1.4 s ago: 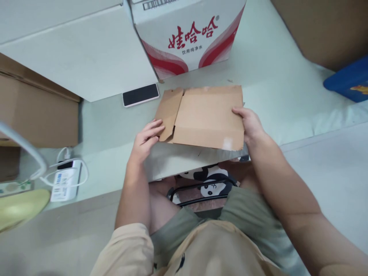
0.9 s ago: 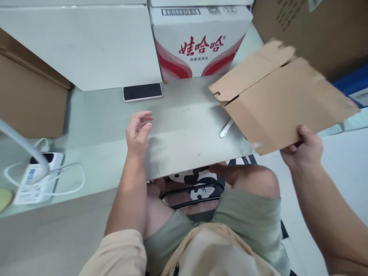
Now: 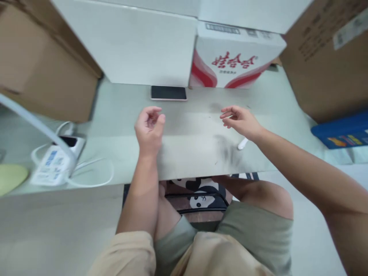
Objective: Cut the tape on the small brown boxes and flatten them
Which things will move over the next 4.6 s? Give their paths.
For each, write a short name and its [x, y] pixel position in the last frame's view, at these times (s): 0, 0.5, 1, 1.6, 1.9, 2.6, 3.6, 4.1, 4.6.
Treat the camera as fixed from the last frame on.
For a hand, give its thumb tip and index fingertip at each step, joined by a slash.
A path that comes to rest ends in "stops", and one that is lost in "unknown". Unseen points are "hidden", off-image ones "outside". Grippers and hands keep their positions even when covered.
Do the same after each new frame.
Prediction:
small brown cardboard box: [49, 69] [49, 69] [69, 75] [205, 126] [198, 126] [190, 132] [179, 110] [214, 111] [213, 120]
left hand: [164, 113]/[160, 111] [95, 118]/[84, 119] [63, 130]/[59, 130] [132, 112]/[149, 103] [154, 113]/[171, 116] [178, 111]/[171, 106] [149, 106]/[154, 102] unknown
right hand: [222, 121]/[221, 113] [89, 106]/[63, 92] [36, 73]/[41, 77] [233, 139]/[229, 130] [242, 133]/[239, 116] [243, 135]/[233, 130] [239, 138]/[231, 116] [245, 142]/[251, 114] [247, 136]/[236, 121]

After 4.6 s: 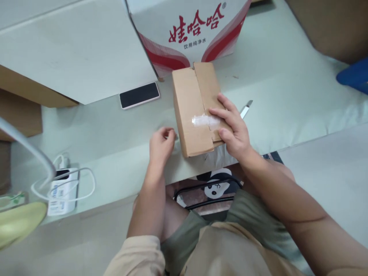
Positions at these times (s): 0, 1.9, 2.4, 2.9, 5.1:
small brown cardboard box: [197, 109] [188, 111] [190, 111] [185, 113] [175, 117]
white utility knife: [246, 110] [235, 155] [237, 155] hidden [228, 102]
right hand: [218, 131]/[206, 112] [221, 152]/[212, 153] [222, 148]/[212, 147] unknown

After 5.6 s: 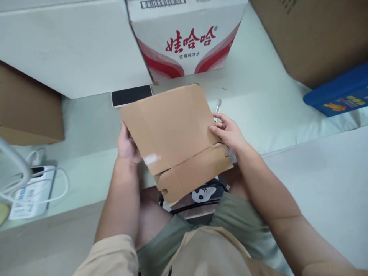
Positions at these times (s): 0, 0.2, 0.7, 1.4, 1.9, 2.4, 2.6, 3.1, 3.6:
small brown cardboard box: [175, 140] [175, 130] [185, 122] [249, 21] hidden hidden hidden hidden hidden
small brown cardboard box: [30, 103] [30, 103] [30, 103] [30, 103] [30, 103] [30, 103] [29, 98] [157, 109] [190, 129]
left hand: [131, 119]/[146, 123] [147, 127]/[144, 122] [125, 117]/[134, 118] [130, 117]/[134, 123] [85, 140]/[75, 143] [46, 154]/[37, 164] [43, 155]/[35, 166] [2, 167]/outside [92, 137]/[111, 142]
right hand: [207, 128]/[208, 117] [215, 119]/[211, 117] [227, 134]/[231, 136] [248, 74]/[247, 77] [147, 129]/[145, 130] outside outside [141, 130]/[139, 133] [183, 137]/[176, 122]

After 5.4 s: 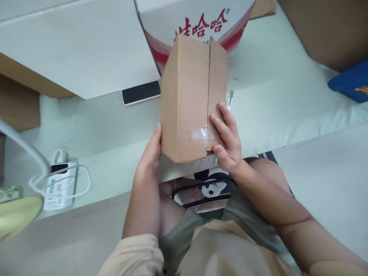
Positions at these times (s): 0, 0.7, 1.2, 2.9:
small brown cardboard box: [193, 100] [194, 110] [191, 112] [191, 104]
white utility knife: [230, 100] [230, 100] [229, 110] [308, 147]
left hand: [161, 123]/[172, 128] [185, 140]/[196, 120] [185, 140]/[192, 122] [196, 140]/[200, 119]
right hand: [213, 150]/[206, 116] [217, 139]/[202, 125] [221, 123]/[224, 122] [272, 180]/[249, 166]

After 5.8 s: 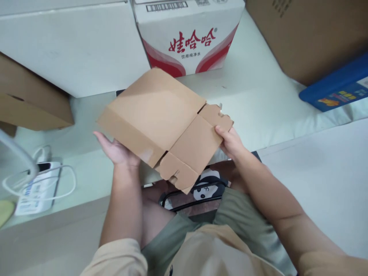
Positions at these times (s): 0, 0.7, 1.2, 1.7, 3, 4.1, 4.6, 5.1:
small brown cardboard box: [166, 126] [296, 79] [244, 19] hidden hidden hidden hidden hidden
small brown cardboard box: [35, 96] [35, 96] [35, 96] [35, 96] [165, 124] [181, 135] [157, 110] [185, 102]
left hand: [110, 122]/[127, 123] [138, 126]/[147, 127] [134, 124]/[145, 127] [80, 149]/[83, 147] [19, 159]/[16, 153] [136, 121]/[140, 119] [101, 124]/[102, 117] unknown
right hand: [214, 126]/[211, 126] [301, 117]/[316, 120] [233, 75]/[234, 73] [131, 113]/[126, 107] [152, 123]/[145, 131] [207, 134]/[198, 132] [199, 134]/[197, 111] [198, 141]/[194, 112]

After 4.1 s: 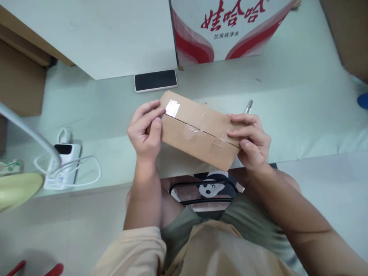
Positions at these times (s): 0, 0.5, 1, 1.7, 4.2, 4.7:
small brown cardboard box: [198, 130] [176, 99] [210, 93] [202, 105] [204, 102] [193, 100]
white utility knife: [248, 107] [248, 107] [248, 107] [248, 107] [287, 186] [252, 115]
left hand: [159, 115]/[163, 111] [120, 111]/[121, 104] unknown
right hand: [243, 140]/[228, 134] [230, 138]/[228, 108] [231, 147]/[235, 113] [224, 147]/[216, 130] [272, 185]/[251, 173] [239, 126]/[247, 109]

